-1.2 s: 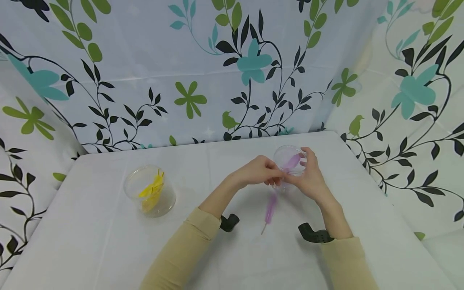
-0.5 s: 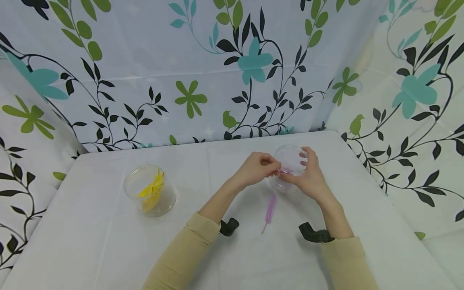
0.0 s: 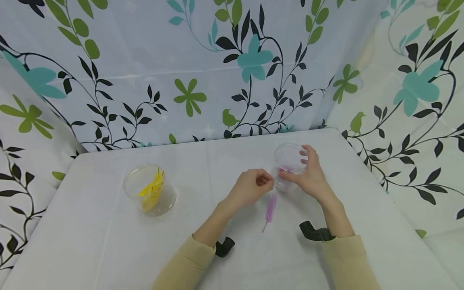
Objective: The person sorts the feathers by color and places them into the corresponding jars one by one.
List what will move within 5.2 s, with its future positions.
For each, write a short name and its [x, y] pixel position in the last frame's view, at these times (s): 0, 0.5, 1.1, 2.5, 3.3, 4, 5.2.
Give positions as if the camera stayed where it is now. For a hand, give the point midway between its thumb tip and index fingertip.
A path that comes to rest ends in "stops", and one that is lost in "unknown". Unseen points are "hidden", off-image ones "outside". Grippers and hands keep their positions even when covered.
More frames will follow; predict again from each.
purple feather: [270, 210] [270, 210] [270, 210] [269, 207] [269, 186] [272, 173] [288, 158]
left hand: [269, 183] [264, 209] [256, 231] [253, 224] [256, 203] [258, 192] [272, 165]

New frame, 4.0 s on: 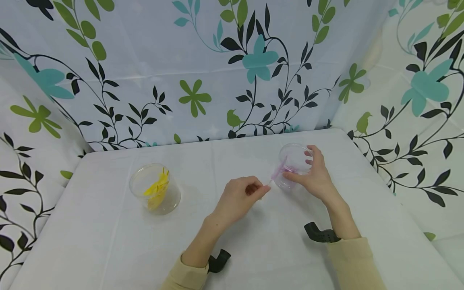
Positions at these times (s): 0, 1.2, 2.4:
purple feather: [277, 173] [293, 159] [289, 171]
left hand: [263, 192] [277, 166] [233, 193]

